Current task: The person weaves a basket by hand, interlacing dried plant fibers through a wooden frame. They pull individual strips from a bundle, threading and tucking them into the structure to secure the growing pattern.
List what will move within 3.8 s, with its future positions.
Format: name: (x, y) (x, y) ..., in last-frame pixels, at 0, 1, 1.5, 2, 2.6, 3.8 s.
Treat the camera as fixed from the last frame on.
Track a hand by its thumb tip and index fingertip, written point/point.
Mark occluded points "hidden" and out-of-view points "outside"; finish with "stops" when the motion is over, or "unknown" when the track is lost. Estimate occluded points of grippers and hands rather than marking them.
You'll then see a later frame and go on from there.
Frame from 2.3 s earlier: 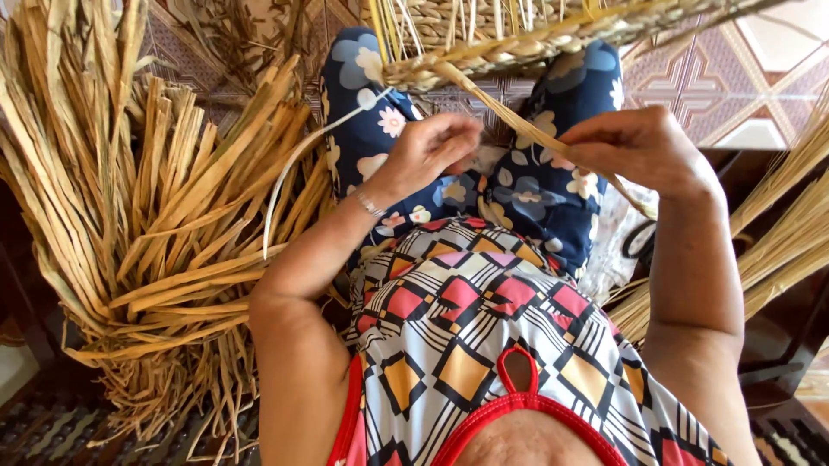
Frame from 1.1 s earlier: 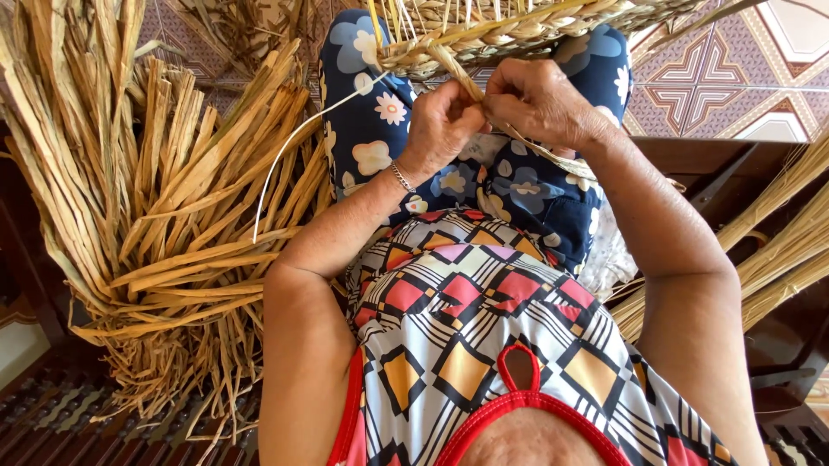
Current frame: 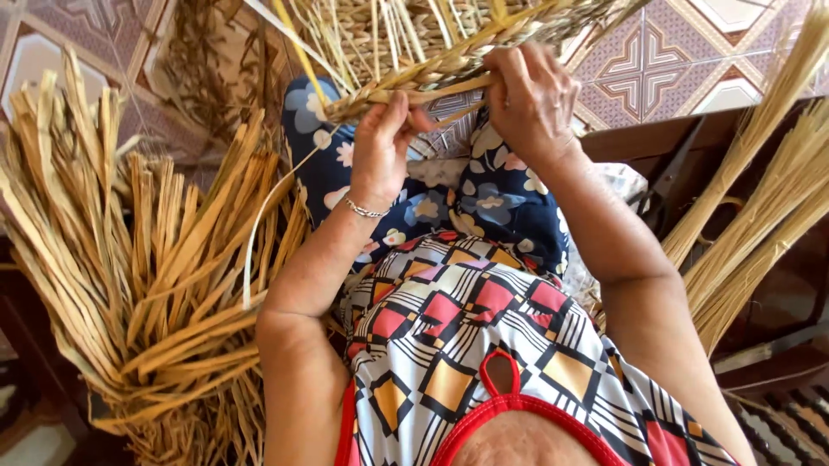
partly woven basket on a frame: (434, 39) outside outside outside outside (452, 23)
flat tan dried fiber strip: (447, 89) (510, 42) (507, 60) (553, 54) outside (379, 100)
left hand: (396, 98)/(412, 118) (479, 62)/(484, 47) (452, 64)/(460, 74) (480, 116)/(495, 108) outside outside/(370, 9)
right hand: (507, 59)/(502, 60) (494, 97)/(511, 98) (531, 63)/(537, 39) (570, 47)/(554, 38) (646, 57)/(619, 64) (406, 113)/(399, 99)

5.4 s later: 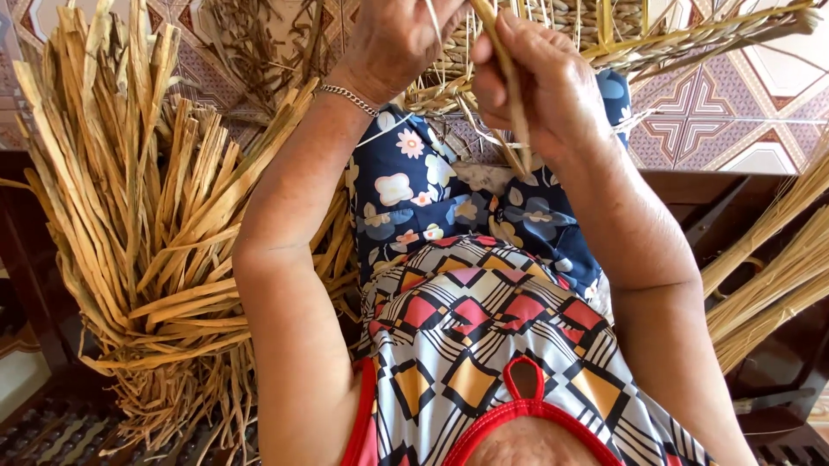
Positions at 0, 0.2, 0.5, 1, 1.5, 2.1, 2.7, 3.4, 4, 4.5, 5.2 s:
partly woven basket on a frame: (570, 36) (570, 36) (564, 36) (566, 33) (567, 33) (564, 35) (554, 43) (552, 45) (563, 42) (553, 39) (551, 47)
flat tan dried fiber strip: (510, 84) (489, 69) (541, 75) (520, 87) (571, 66) (563, 76) (480, 102) (541, 130) (519, 98) (534, 123) (577, 150)
right hand: (522, 15)/(491, 58) (563, 35)/(528, 51) (493, 108)/(488, 92) (497, 112)/(498, 88) (505, 110)/(497, 84) (502, 102)/(503, 84) (490, 125)/(500, 119) (595, 203)/(594, 196) (532, 110)/(536, 100) (520, 121)/(537, 135) (609, 191)/(597, 163)

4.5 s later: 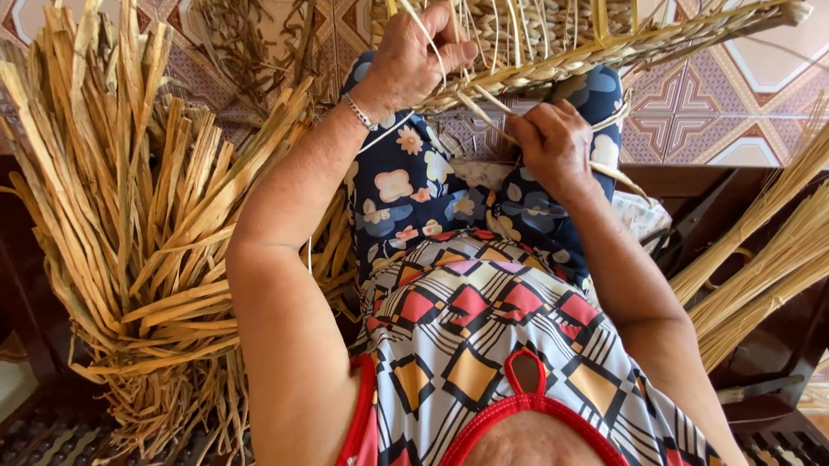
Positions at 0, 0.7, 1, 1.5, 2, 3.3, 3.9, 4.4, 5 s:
flat tan dried fiber strip: (525, 123) (569, 146) (638, 119) (517, 83) (435, 89) (459, 80) (518, 78) (481, 77) (539, 150)
left hand: (476, 48)/(455, 51) outside/(478, 18) (469, 53)/(470, 19) (480, 56)/(479, 24) (470, 43)/(473, 40) (474, 71)/(479, 58) (480, 74)/(482, 49) (477, 72)/(483, 43) (469, 67)/(484, 56)
right hand: (511, 121)/(527, 134) (600, 186)/(589, 158) (673, 111)/(641, 146) (551, 83)/(543, 125) (512, 88)/(506, 84) (481, 87)/(492, 81) (478, 84)/(487, 85) (479, 86)/(485, 82) (589, 209)/(590, 205)

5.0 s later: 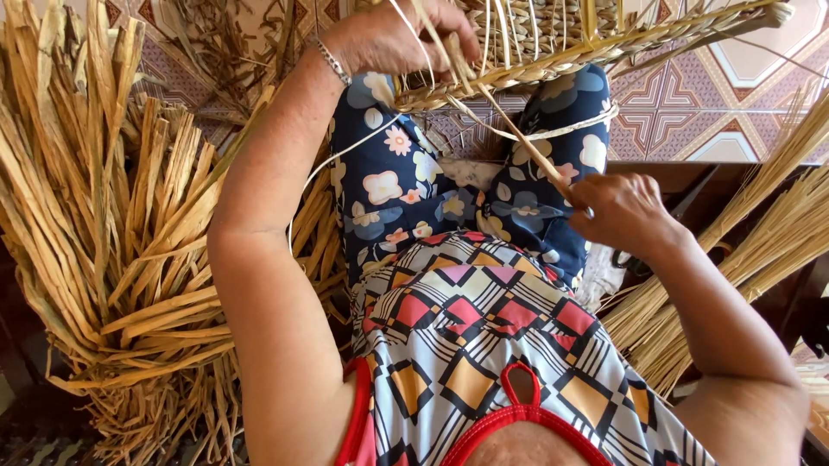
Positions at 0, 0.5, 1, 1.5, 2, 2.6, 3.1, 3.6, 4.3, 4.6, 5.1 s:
flat tan dried fiber strip: (531, 149) (514, 122) (506, 119) (510, 165) (652, 86) (494, 83) (498, 63) (528, 72) (552, 67) (477, 92) (576, 137)
left hand: (460, 66)/(475, 55) (460, 107)/(476, 51) (458, 90)/(455, 75) (467, 86)/(461, 76) (434, 84)/(471, 49) (467, 62)/(467, 6) (471, 34)/(473, 20) (492, 72)/(495, 61) (489, 73)/(491, 55) (473, 67)/(488, 63) (472, 74)/(499, 65)
right hand: (582, 207)/(583, 203) (540, 143)/(546, 125) (515, 126)/(532, 130) (523, 200)/(515, 193) (716, 132)/(689, 117) (516, 84)/(510, 118) (514, 98)/(514, 90) (507, 107)/(502, 83) (491, 84)/(504, 84) (526, 120)/(534, 127) (657, 179)/(660, 185)

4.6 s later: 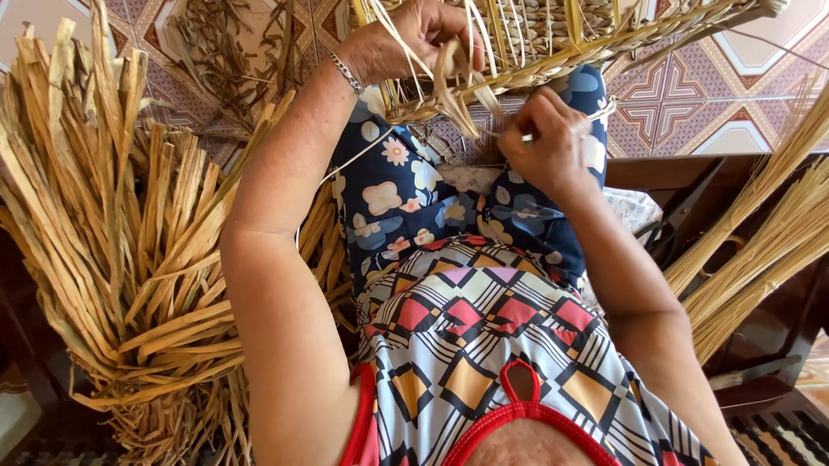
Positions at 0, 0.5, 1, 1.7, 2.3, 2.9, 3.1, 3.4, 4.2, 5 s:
flat tan dried fiber strip: (466, 93) (574, 131) (525, 102) (530, 140) (524, 105) (516, 57) (518, 51) (499, 76) (514, 59) (546, 154)
left hand: (460, 69)/(475, 64) (458, 76)/(485, 65) (479, 54)/(478, 64) (467, 46)/(480, 46) (473, 78)/(458, 32) (477, 40)/(471, 29) (481, 35)/(470, 16) (477, 73)/(474, 44) (484, 70)/(487, 32) (462, 83)/(483, 61)
right hand: (517, 118)/(526, 125) (659, 170)/(662, 176) (505, 94)/(528, 106) (563, 168)/(556, 150) (563, 137)/(563, 173) (535, 71)/(522, 85) (493, 109)/(490, 90) (495, 115)/(485, 87) (480, 90)/(490, 82) (593, 213)/(600, 189)

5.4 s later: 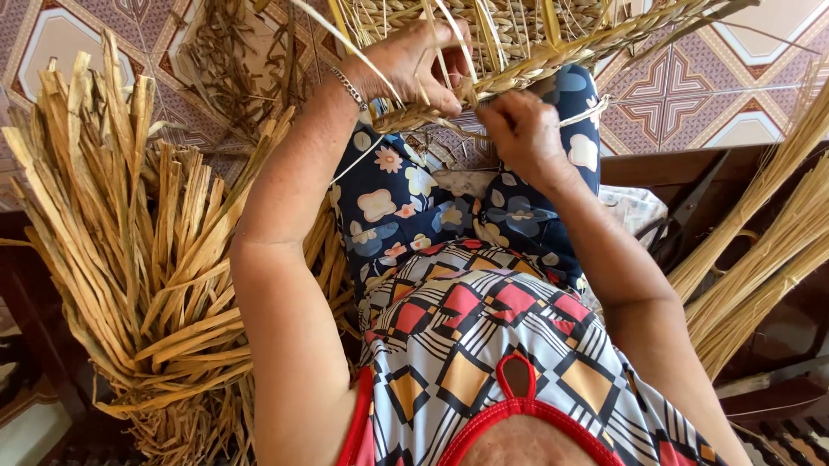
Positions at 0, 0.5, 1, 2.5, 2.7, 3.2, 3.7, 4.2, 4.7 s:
flat tan dried fiber strip: (486, 106) (543, 123) (558, 97) (501, 66) (534, 62) (502, 75) (497, 108) (552, 119) (510, 101)
left hand: (458, 114)/(469, 51) (462, 99)/(460, 87) (448, 62)/(475, 13) (491, 78)/(494, 56) (496, 83)/(491, 66) (498, 81)/(504, 63) (473, 71)/(479, 64) (482, 95)/(489, 79) (486, 48)/(478, 62)
right hand: (487, 115)/(492, 117) (555, 117)/(555, 115) (581, 115)/(577, 145) (511, 109)/(503, 84) (509, 107)/(504, 83) (498, 98)/(508, 80) (538, 133)/(541, 136) (613, 154)/(619, 130) (519, 107)/(538, 117)

